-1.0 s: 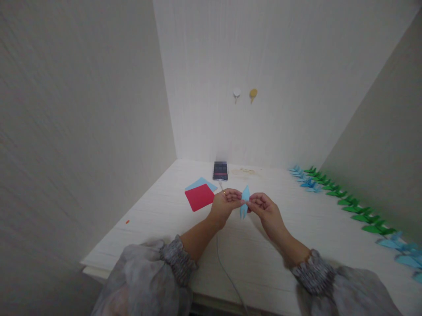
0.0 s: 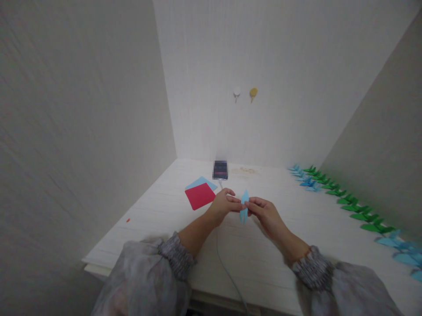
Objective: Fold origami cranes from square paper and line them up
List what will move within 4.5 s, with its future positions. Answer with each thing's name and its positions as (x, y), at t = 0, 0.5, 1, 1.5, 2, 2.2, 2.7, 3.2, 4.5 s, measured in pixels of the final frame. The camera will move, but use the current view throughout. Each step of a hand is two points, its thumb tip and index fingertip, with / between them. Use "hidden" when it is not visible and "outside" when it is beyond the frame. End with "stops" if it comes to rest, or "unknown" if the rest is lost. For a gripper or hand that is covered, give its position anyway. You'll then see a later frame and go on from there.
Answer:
light blue origami paper crane: (244, 206) (245, 209) (245, 216) (239, 200) (238, 198) (238, 198) (243, 201) stops
left hand: (246, 207)/(235, 195) (248, 211)/(236, 198) (248, 218)/(238, 202) (241, 202)/(228, 193) (241, 199)/(227, 190) (241, 199)/(227, 191) (244, 204)/(238, 197) (245, 205)/(242, 200) (245, 204)/(244, 201)
right hand: (247, 204)/(245, 207) (246, 204)/(247, 211) (248, 201)/(246, 207) (242, 205)/(241, 213) (240, 210)/(242, 215) (240, 209)/(242, 213) (246, 204)/(250, 197) stops

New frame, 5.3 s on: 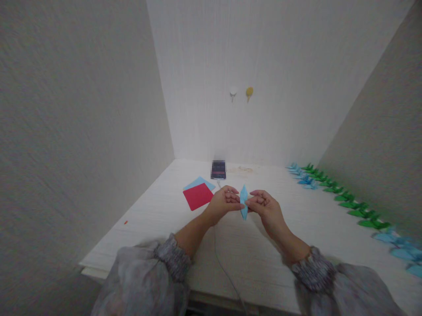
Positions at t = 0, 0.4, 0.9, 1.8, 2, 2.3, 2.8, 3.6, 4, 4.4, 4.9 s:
left hand: (245, 207)/(238, 194) (245, 210)/(237, 194) (244, 208)/(238, 198) (241, 200)/(234, 191) (242, 202)/(237, 193) (242, 201)/(235, 192) (243, 203)/(240, 198) (244, 203)/(240, 199) (246, 206)/(240, 197) (244, 204)/(237, 197) (241, 198)/(234, 192)
right hand: (248, 202)/(252, 195) (246, 203)/(251, 197) (244, 204)/(245, 198) (247, 206)/(241, 203) (248, 207)/(242, 207) (246, 209)/(241, 206) (246, 207)/(244, 207) (245, 201)/(248, 197) (245, 202)/(249, 199) (245, 201)/(248, 200) (243, 201)/(245, 199)

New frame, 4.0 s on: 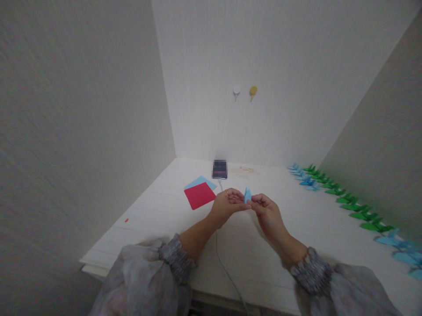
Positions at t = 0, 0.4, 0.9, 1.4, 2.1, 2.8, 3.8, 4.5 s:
light blue origami paper crane: (248, 197) (245, 196) (243, 197) (241, 200) (242, 203) (242, 203) (244, 196) (245, 197)
left hand: (249, 207)/(243, 198) (248, 205)/(241, 198) (244, 199)/(238, 192) (244, 198)/(241, 194) (244, 198)/(240, 201) (238, 191)/(238, 202) (249, 205)/(245, 198) (248, 205)/(244, 199)

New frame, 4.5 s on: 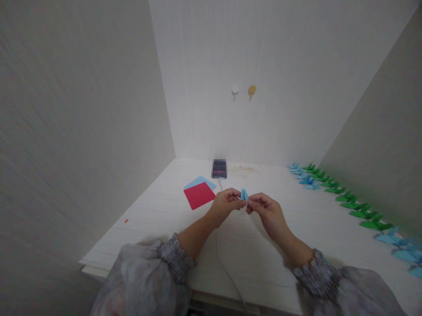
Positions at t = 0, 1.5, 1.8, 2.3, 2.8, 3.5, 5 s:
left hand: (247, 203)/(243, 198) (247, 202)/(244, 198) (246, 201)/(245, 200) (248, 203)/(244, 202) (247, 203)/(244, 202) (249, 206)/(248, 205) (247, 202)/(243, 194)

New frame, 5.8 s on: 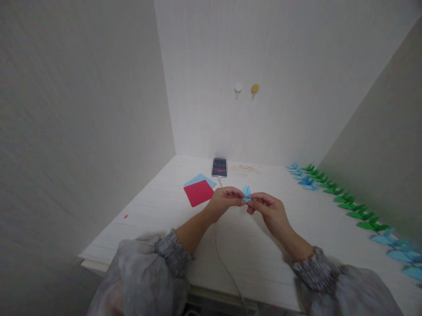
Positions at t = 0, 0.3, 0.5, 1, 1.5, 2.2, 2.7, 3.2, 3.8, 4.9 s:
left hand: (245, 203)/(244, 196) (245, 204)/(245, 199) (244, 203)/(245, 200) (247, 201)/(238, 193) (247, 202)/(234, 192) (244, 196)/(240, 193) (245, 197)/(242, 192) (244, 199)/(240, 188) (245, 202)/(242, 190) (246, 200)/(239, 192)
right hand: (250, 202)/(249, 198) (252, 204)/(251, 202) (251, 204)/(251, 203) (248, 202)/(253, 195) (250, 200)/(256, 191) (245, 201)/(246, 194) (247, 201)/(240, 195) (247, 199)/(250, 193) stops

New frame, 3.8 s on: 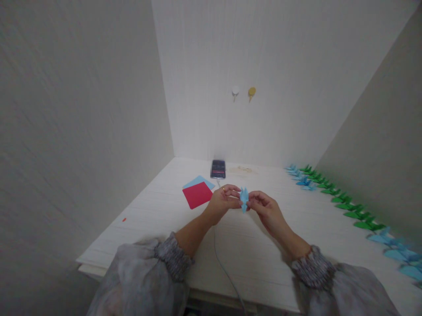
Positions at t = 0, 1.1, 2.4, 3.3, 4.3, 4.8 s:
left hand: (244, 204)/(240, 192) (245, 202)/(237, 194) (241, 196)/(244, 196) (241, 199)/(239, 194) (238, 200)/(239, 197) (237, 197)/(239, 198)
right hand: (248, 203)/(248, 197) (247, 201)/(249, 195) (248, 203)/(250, 195) (244, 202)/(242, 198) (241, 201)/(240, 197) (241, 201)/(238, 197)

